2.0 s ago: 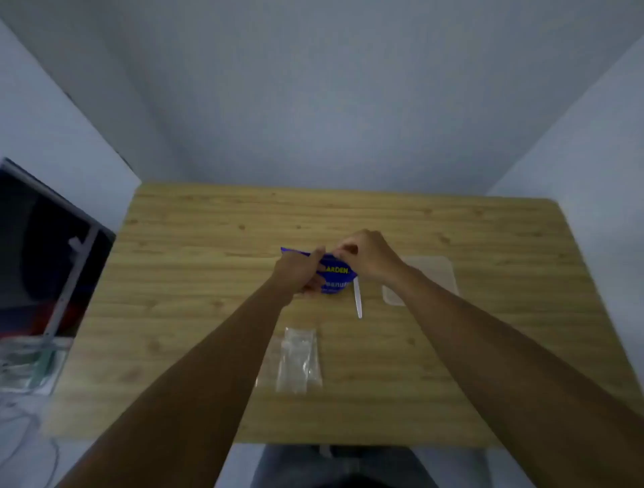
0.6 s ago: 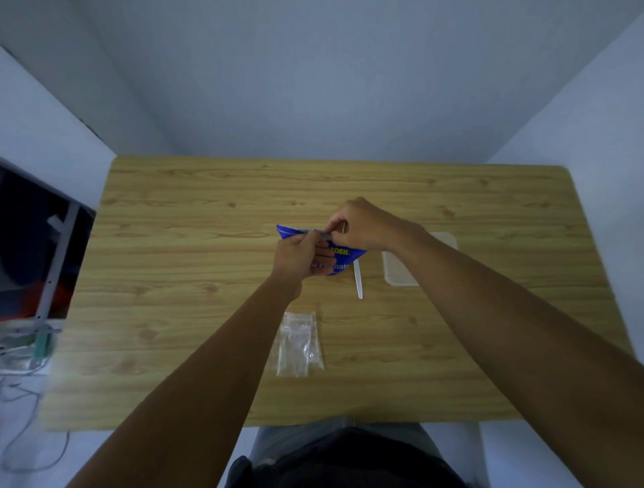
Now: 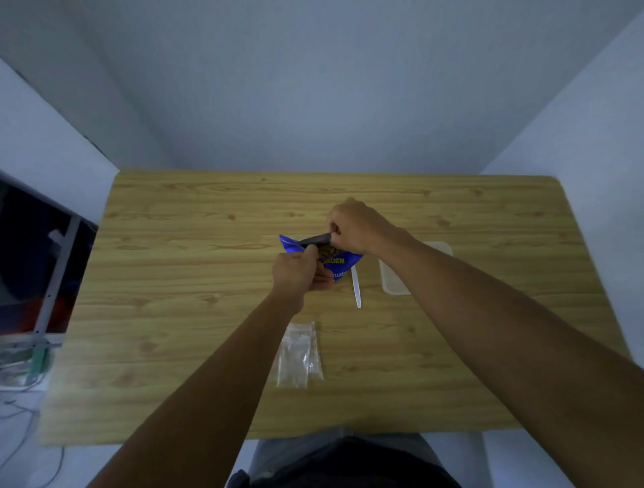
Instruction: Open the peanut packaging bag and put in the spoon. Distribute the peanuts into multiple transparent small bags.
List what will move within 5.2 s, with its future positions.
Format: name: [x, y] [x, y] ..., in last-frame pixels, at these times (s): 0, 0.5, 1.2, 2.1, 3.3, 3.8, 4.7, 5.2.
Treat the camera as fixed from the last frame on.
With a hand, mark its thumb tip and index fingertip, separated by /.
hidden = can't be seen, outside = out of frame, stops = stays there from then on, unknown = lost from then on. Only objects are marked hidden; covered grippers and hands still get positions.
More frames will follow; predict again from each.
blue peanut bag: [324, 258] [317, 249] [315, 248] [309, 255] stops
white plastic spoon: [355, 282] [355, 282] [351, 266] [333, 252] stops
small transparent zip bag: [300, 354] [300, 354] [300, 354] [300, 354] [292, 354] [312, 339] [316, 304] [309, 287]
left hand: [315, 254]/[325, 270] [306, 267]/[318, 286] [286, 246]/[277, 234] [287, 246]/[284, 237] [293, 366]/[270, 334] [303, 315]/[300, 315] [318, 301]/[312, 299] [320, 295]/[318, 262]
right hand: [336, 235]/[336, 239] [333, 207]/[332, 214] [344, 288]/[355, 281] [330, 257]/[337, 249] [301, 346]/[300, 342] [313, 322]/[311, 318] [326, 295]/[322, 291] [319, 279]/[319, 277]

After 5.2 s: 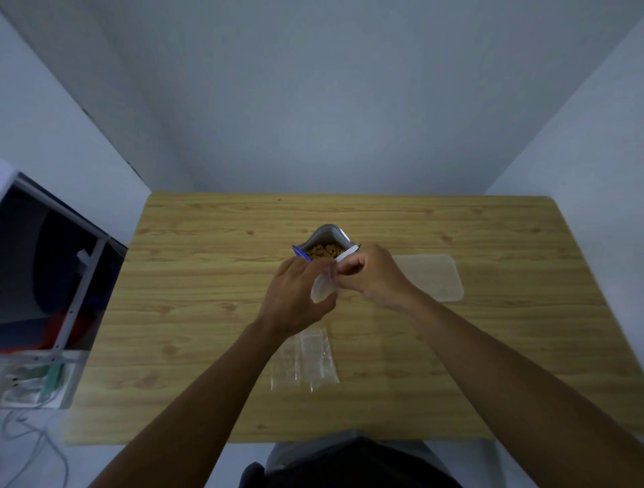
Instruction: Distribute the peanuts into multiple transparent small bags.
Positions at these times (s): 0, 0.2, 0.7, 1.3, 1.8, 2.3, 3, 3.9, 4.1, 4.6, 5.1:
white plastic spoon: [345, 254] [344, 254] [343, 254] [338, 254] [344, 255] [346, 246] [360, 221] [360, 209] [343, 242] [335, 252] [344, 247]
small transparent zip bag: [324, 286] [321, 282] [285, 257] [291, 264] [294, 267] [290, 265] [315, 237] [296, 227] [284, 229] [291, 253] [289, 256]
left hand: [334, 295]/[331, 264] [329, 288]/[326, 262] [295, 264]/[287, 240] [300, 273]/[296, 243] [299, 276]/[298, 246] [298, 274]/[297, 247] [324, 244]/[322, 219] [302, 228]/[297, 209] [288, 231]/[286, 215] [295, 260]/[300, 248] [292, 262]/[292, 239]
right hand: [333, 281]/[333, 279] [326, 278]/[328, 274] [338, 253]/[338, 250] [340, 244]/[339, 249] [348, 244]/[346, 251] [361, 235]/[357, 241] [376, 209]/[373, 215] [376, 194]/[375, 202] [348, 235]/[347, 235] [337, 244]/[335, 249] [359, 237]/[355, 242]

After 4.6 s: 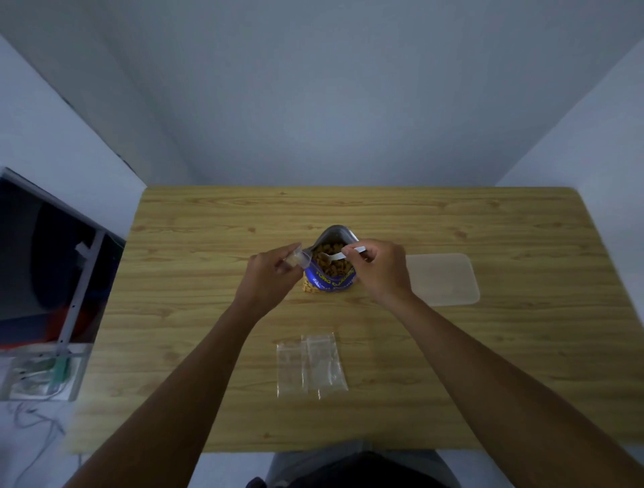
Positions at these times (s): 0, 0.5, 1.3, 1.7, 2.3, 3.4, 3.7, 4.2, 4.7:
white plastic spoon: [343, 255] [353, 249] [376, 221] [363, 215] [380, 214] [360, 255] stops
small transparent zip bag: [297, 260] [295, 262] [327, 240] [337, 237] [311, 239] [362, 340] [381, 365] stops
left hand: [302, 267]/[306, 253] [298, 267]/[298, 242] [330, 249]/[330, 219] [343, 241]/[342, 215] [319, 241]/[317, 236] [347, 320]/[353, 325] [362, 352]/[365, 347] [317, 351]/[309, 340] [307, 349]/[303, 348]
right hand: [347, 248]/[344, 253] [371, 240]/[366, 245] [393, 210]/[392, 215] [369, 204]/[368, 208] [403, 199]/[398, 205] [366, 318]/[367, 326] [382, 346]/[384, 350] [352, 344]/[347, 338] [329, 363]/[327, 339]

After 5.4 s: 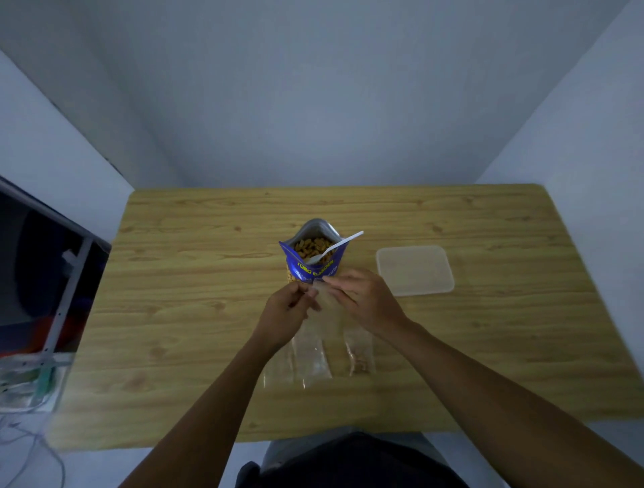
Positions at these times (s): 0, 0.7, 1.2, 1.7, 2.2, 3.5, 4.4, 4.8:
white plastic spoon: [335, 246] [335, 246] [335, 246] [335, 246] [335, 246] [328, 235] [334, 236] [336, 237]
small transparent zip bag: [324, 308] [331, 290] [348, 284] [348, 263] [355, 257] [303, 243] [300, 241] [306, 243]
left hand: [312, 292]/[314, 298] [321, 275]/[326, 278] [337, 262]/[334, 280] [338, 256]/[325, 268] [359, 280]/[345, 245] [308, 262]/[301, 237] [308, 263]/[300, 240] [312, 265]/[305, 243]
right hand: [330, 287]/[324, 277] [336, 277]/[344, 274] [340, 266]/[345, 262] [352, 269]/[354, 269] [351, 258]/[347, 250] [333, 232]/[327, 226] [346, 227]/[341, 224] [350, 228]/[344, 234]

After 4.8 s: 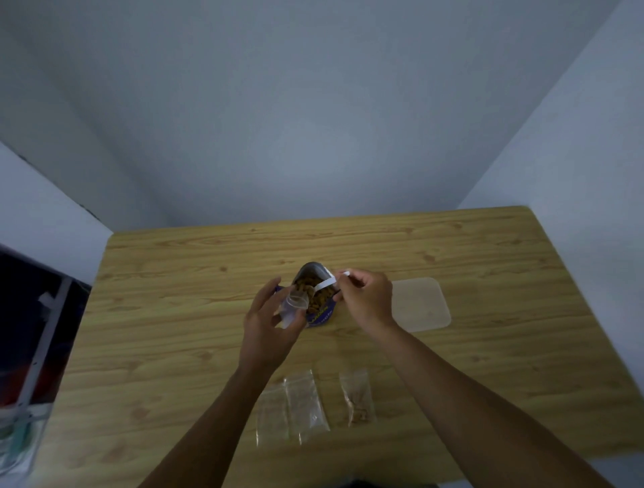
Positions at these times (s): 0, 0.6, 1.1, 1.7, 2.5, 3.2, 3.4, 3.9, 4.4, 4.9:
white plastic spoon: [326, 283] [348, 279] [351, 259] [333, 250] [334, 286] [331, 292] [335, 288] [354, 272] [334, 258] [333, 249]
small transparent zip bag: [293, 307] [292, 300] [308, 284] [298, 283] [281, 288] [288, 296] [289, 295] [291, 288] [300, 282] [298, 282]
left hand: [303, 314]/[294, 290] [305, 305]/[294, 283] [319, 289]/[322, 270] [307, 284]/[309, 270] [291, 287]/[289, 282] [297, 304]/[298, 286] [297, 304]/[299, 287] [298, 290]/[294, 273] [315, 285]/[315, 269] [308, 286]/[307, 278]
right hand: [340, 273]/[334, 278] [370, 274]/[368, 276] [375, 246]/[371, 245] [356, 234]/[348, 230] [347, 278]/[341, 279] [341, 280]/[335, 282] [353, 275]/[347, 276] [381, 265]/[379, 264] [353, 244]/[346, 243] [358, 235]/[349, 233]

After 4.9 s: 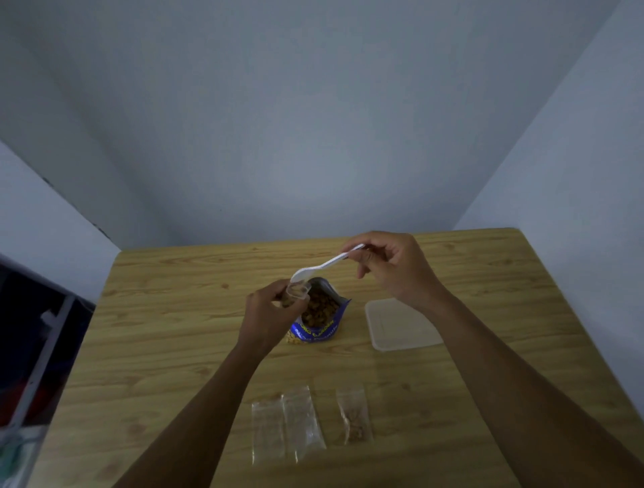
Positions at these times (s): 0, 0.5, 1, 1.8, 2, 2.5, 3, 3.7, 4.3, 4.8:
white plastic spoon: [328, 264] [331, 305] [337, 307] stops
small transparent zip bag: [295, 295] [300, 317] [336, 336] [382, 344] [386, 347] [395, 420] stops
small transparent zip bag: [303, 423] [303, 423] [303, 423] [303, 423] [303, 423] [303, 423] [302, 420] [312, 410] [339, 372] [333, 353]
left hand: [305, 300]/[304, 292] [316, 313]/[307, 310] [317, 312]/[326, 318] [347, 316]/[354, 329] [354, 319]/[357, 330] [324, 386]/[326, 381] [302, 430]/[289, 401] [307, 414]/[309, 405] [329, 370]/[335, 367] [331, 329]/[335, 343]
right hand: [351, 251]/[342, 248] [343, 299]/[345, 291] [339, 320]/[343, 313] [370, 330]/[377, 333] [375, 333]/[380, 332] [384, 401]/[391, 400] [359, 403]/[352, 399] [322, 408]/[311, 395] [346, 357]/[342, 352] [344, 334]/[342, 324]

